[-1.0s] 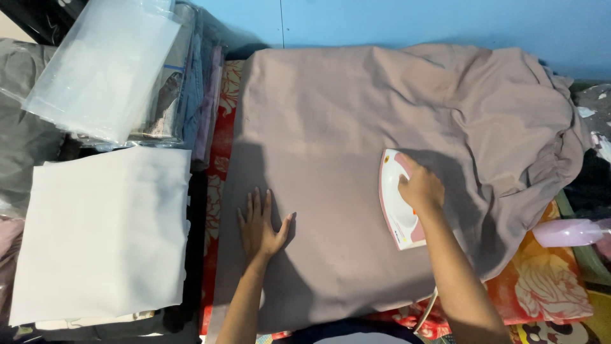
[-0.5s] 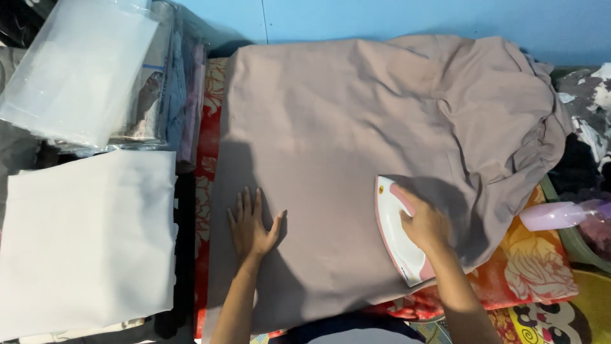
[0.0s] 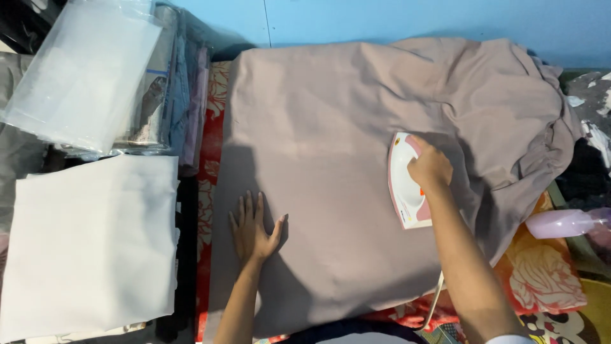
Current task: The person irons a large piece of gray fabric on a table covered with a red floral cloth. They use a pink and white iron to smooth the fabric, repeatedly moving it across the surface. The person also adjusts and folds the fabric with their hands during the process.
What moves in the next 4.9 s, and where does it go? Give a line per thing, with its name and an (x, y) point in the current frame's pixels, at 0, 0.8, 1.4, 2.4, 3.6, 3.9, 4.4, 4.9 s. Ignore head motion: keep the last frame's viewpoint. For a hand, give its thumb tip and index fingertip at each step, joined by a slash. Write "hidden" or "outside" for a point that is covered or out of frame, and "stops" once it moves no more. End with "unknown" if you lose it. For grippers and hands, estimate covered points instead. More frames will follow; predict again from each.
pink and white iron: (411, 182) (407, 188) (420, 192) (428, 165) (406, 166) (404, 216) (386, 208) (362, 195)
right hand: (415, 158)/(411, 138) (409, 166)/(403, 145) (424, 170)/(419, 148) (440, 139)/(435, 122) (413, 142)/(405, 125) (406, 197)/(391, 174) (389, 195)/(363, 174) (365, 178)/(344, 158)

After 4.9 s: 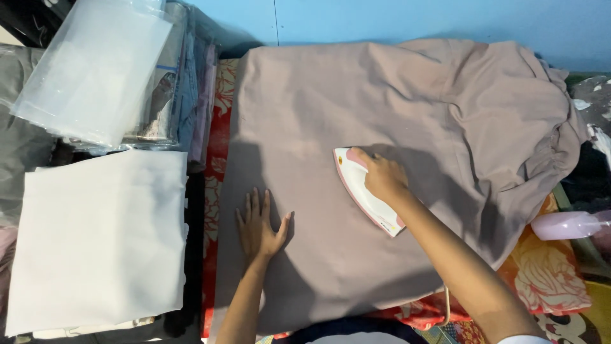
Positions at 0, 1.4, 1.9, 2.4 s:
pink and white iron: (368, 191) (342, 155) (343, 162) (415, 201)
right hand: (371, 175)/(350, 154) (346, 131)/(332, 115) (348, 140)/(332, 120) (420, 185)/(407, 160)

